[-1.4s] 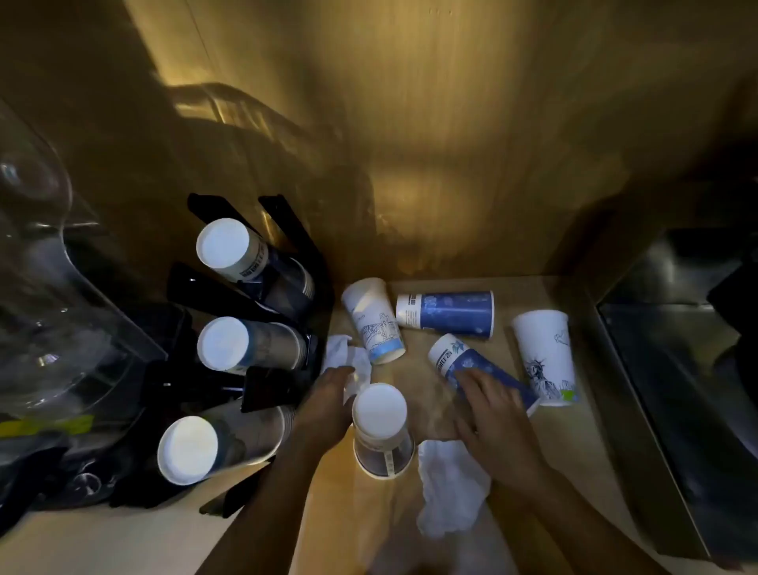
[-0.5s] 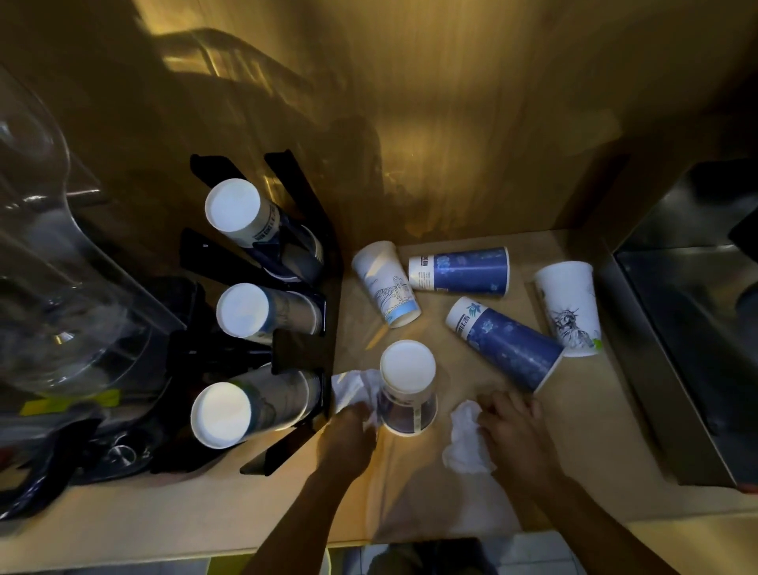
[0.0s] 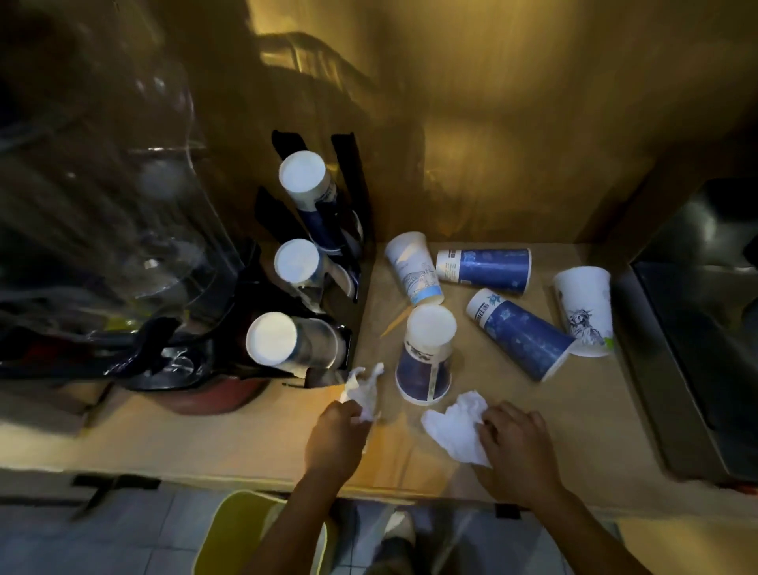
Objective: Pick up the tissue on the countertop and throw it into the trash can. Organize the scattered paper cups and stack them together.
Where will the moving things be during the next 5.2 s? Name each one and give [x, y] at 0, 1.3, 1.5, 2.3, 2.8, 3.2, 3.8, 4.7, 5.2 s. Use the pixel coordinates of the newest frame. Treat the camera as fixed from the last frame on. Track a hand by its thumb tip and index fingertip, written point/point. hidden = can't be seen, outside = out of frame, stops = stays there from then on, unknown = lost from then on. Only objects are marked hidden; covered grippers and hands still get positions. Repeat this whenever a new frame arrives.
small crumpled white tissue: [362, 390] outside outside [240, 564] [240, 564] [240, 564] hidden hidden hidden
large white tissue: [457, 428] [268, 562] [278, 548] [286, 546] [286, 546] [286, 546] hidden hidden hidden
left hand: [366, 416]/[359, 423] outside outside outside [97, 570]/[91, 545] [107, 511]/[108, 467] [434, 401]/[422, 361] [541, 296]/[538, 288] [516, 311]/[499, 316]
right hand: [485, 470]/[482, 441] [255, 558]/[262, 554] [268, 542]/[269, 552] [268, 555]/[274, 526] [124, 545]/[138, 496] [136, 496]/[158, 426] [482, 370]/[487, 325] [574, 287]/[576, 262] [531, 281]/[532, 281]

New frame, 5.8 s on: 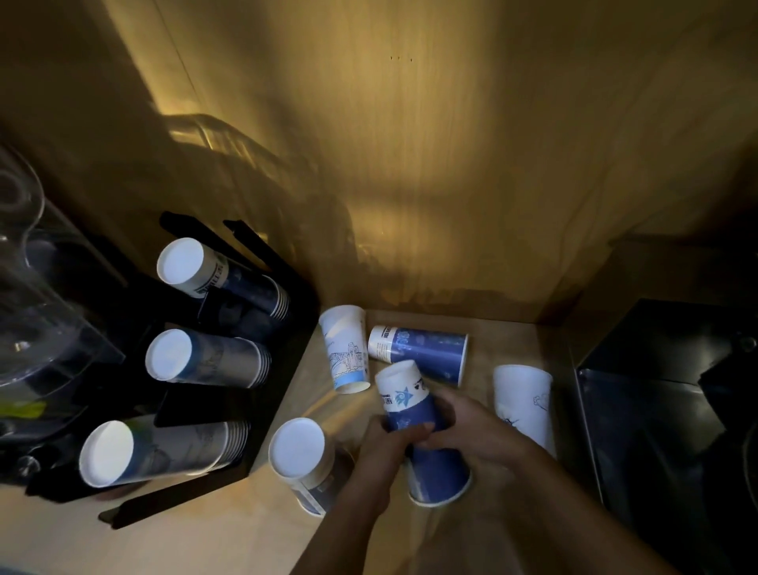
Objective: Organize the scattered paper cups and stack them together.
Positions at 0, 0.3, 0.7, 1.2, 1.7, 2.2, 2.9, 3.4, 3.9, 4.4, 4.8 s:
blue paper cup with snowflake band: [423, 436] [407, 427] [403, 420] [406, 423] [415, 402] [417, 440] hidden hidden hidden hidden hidden
blue paper cup with white band: [420, 352] [420, 352] [420, 352] [415, 350] [483, 272] [426, 384] [444, 381] stops
white illustrated paper cup: [346, 349] [346, 349] [346, 349] [346, 349] [346, 349] [346, 349] [346, 349] [419, 352] [406, 341] [401, 301] [378, 317]
left hand: [432, 426]/[412, 413] [428, 453]/[395, 398] [427, 447]/[384, 402] [418, 444]/[381, 403] [433, 435]/[400, 388] [415, 411]/[400, 384] [426, 364]/[436, 361] [422, 291]/[432, 287] [412, 342]/[404, 344] [400, 316]/[406, 272] [389, 352]/[383, 272]
right hand: [414, 445]/[410, 395] [405, 455]/[410, 403] [423, 364]/[419, 344] [412, 370]/[410, 323] [446, 302]/[502, 245] [400, 412]/[432, 350] [442, 380]/[446, 358] [447, 379]/[454, 364] [446, 380]/[454, 370] [446, 378]/[455, 371] [446, 375]/[455, 361]

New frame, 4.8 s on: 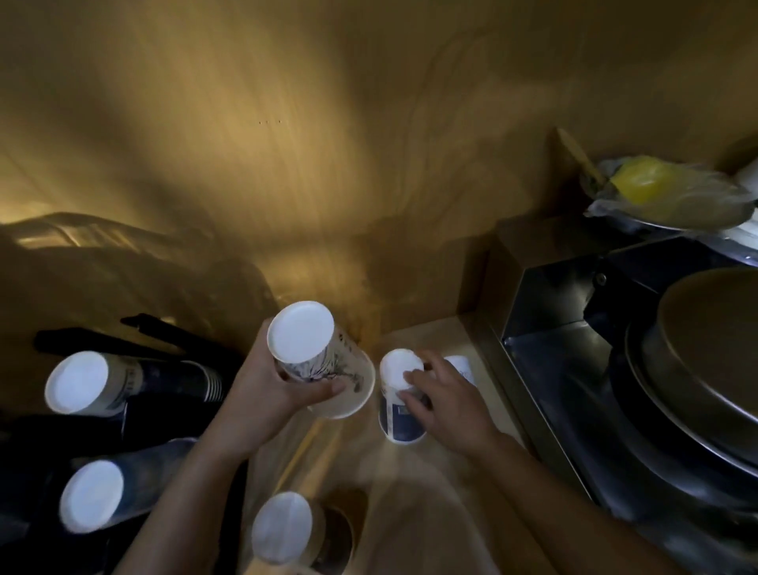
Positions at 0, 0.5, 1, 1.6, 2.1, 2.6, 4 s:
white illustrated paper cup: [321, 359] [423, 505] [433, 499] [433, 482] [427, 498] hidden hidden
white illustrated paper cup: [461, 372] [454, 412] [452, 394] [497, 384] [440, 456] [443, 465] [405, 527]
left hand: [349, 389]/[316, 316] [447, 500]/[404, 447] [453, 501]/[414, 458] [456, 486]/[413, 439] [461, 486]/[431, 438] [386, 410]/[376, 385] [315, 543]/[285, 484]
right hand: [402, 389]/[405, 374] [433, 379]/[437, 351] [444, 434]/[475, 396] [483, 362]/[523, 325] [432, 443]/[451, 386] [434, 459]/[442, 409] outside/[272, 469]

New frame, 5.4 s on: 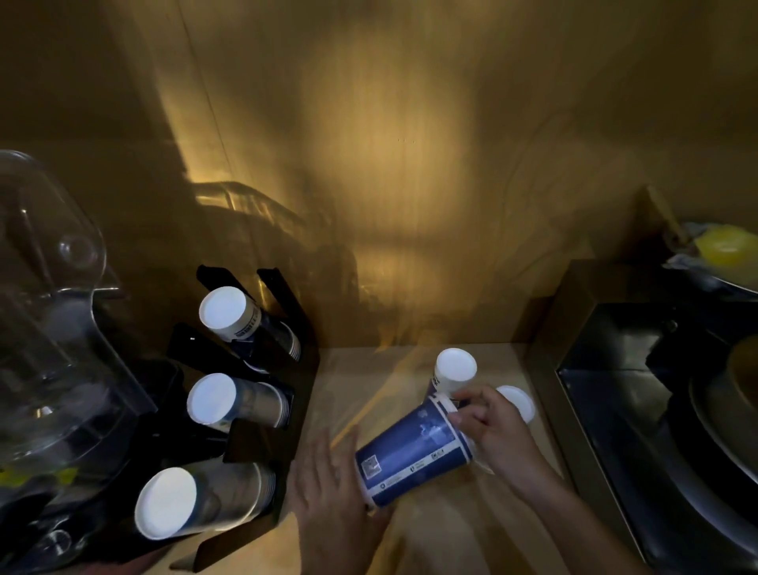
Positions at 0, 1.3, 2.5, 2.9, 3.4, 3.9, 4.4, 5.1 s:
blue paper cup with white stripe: [409, 455] [411, 483] [398, 474] [407, 474] [407, 491] [397, 493] [391, 515] [367, 498]
white illustrated paper cup: [450, 418] [433, 420] [512, 387] [515, 394] [498, 417] stops
blue paper cup: hidden hidden [411, 446] [419, 448] [418, 440] [408, 427] [424, 406] [374, 412]
left hand: [408, 513]/[352, 426] [440, 513]/[402, 443] [425, 522]/[387, 429] [433, 519]/[401, 437] [437, 505]/[391, 425] [433, 485]/[387, 416] [408, 514]/[383, 435] [389, 475]/[410, 440]
right hand: [450, 411]/[450, 396] [459, 388]/[445, 379] [485, 405]/[517, 356] [493, 411]/[534, 371] [451, 449]/[445, 443] [414, 421]/[416, 441] [452, 365]/[449, 388] [424, 453]/[369, 413]

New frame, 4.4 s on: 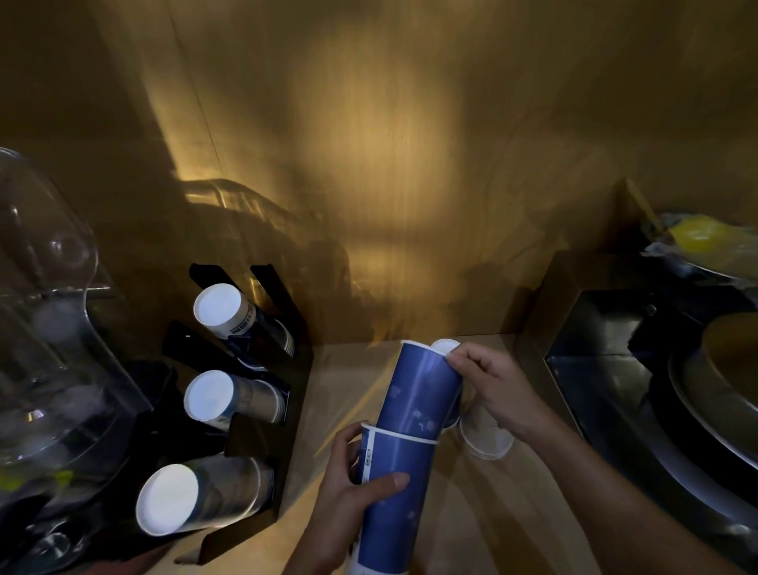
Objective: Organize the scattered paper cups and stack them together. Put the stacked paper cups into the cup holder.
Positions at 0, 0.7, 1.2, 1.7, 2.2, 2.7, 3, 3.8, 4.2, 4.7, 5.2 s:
blue paper cup with white stripe: [392, 500] [368, 485] [332, 372] [237, 235] [198, 250] [220, 308] [226, 310] [230, 323] stops
white illustrated paper cup: [487, 427] [487, 427] [487, 427] [487, 427] [487, 427] [487, 427] [487, 427] [487, 427] [500, 410] [494, 423] [388, 366]
blue paper cup: [420, 394] [372, 401] hidden hidden hidden hidden hidden hidden hidden hidden hidden
left hand: [409, 497]/[381, 424] [391, 459]/[408, 428] [288, 364]/[324, 354] [146, 229]/[209, 257] [116, 234]/[187, 250] [212, 300]/[210, 284] [220, 309]/[217, 294] [462, 372]/[443, 328] [510, 437]/[490, 389] [525, 434]/[483, 397] [425, 393]/[366, 344]
right hand: [447, 353]/[445, 375] [422, 440]/[368, 402] [324, 442]/[327, 363] [229, 317]/[241, 267] [199, 312]/[224, 259] [225, 324]/[227, 278] [228, 324]/[232, 286] [476, 354]/[486, 328] [483, 416]/[501, 368] [479, 429]/[487, 389] [384, 400]/[381, 327]

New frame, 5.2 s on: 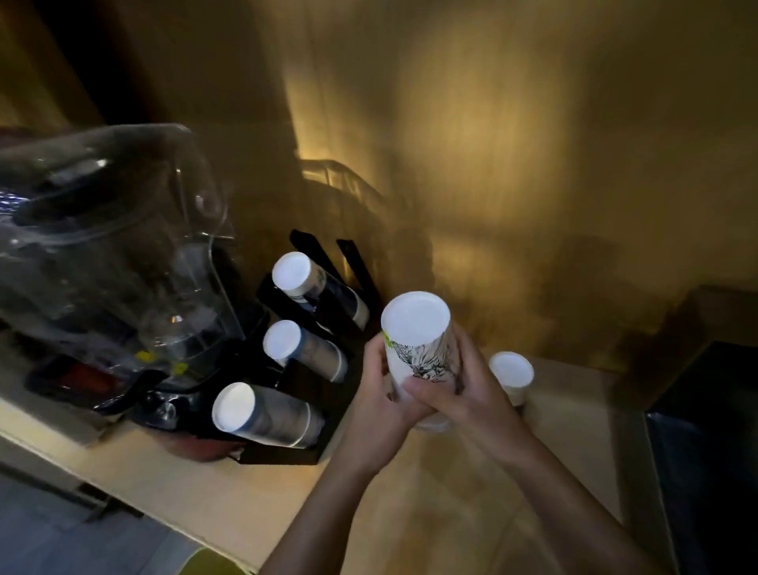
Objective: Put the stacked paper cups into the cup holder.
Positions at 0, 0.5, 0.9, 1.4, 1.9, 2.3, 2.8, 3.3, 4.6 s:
blue paper cup with white band: [509, 379] [509, 379] [509, 379] [509, 379] [509, 379] [509, 379] [501, 395] [476, 405] [251, 222]
white illustrated paper cup: [422, 356] [214, 336] [209, 361] [248, 412] [278, 410] [257, 407] stops
left hand: [450, 393]/[408, 329] [228, 375]/[187, 306] [214, 394]/[169, 340] [246, 409]/[226, 377] [272, 380]/[273, 343] [413, 367]/[410, 320] [513, 421]/[504, 363] [489, 428]/[477, 373] [272, 263]/[232, 194]
right hand: [400, 383]/[421, 316] [185, 374]/[211, 299] [175, 396]/[200, 327] [234, 404]/[229, 394] [252, 373]/[243, 365] [424, 345]/[431, 321] [484, 395]/[519, 353] [460, 404]/[486, 369] [232, 255]/[252, 183]

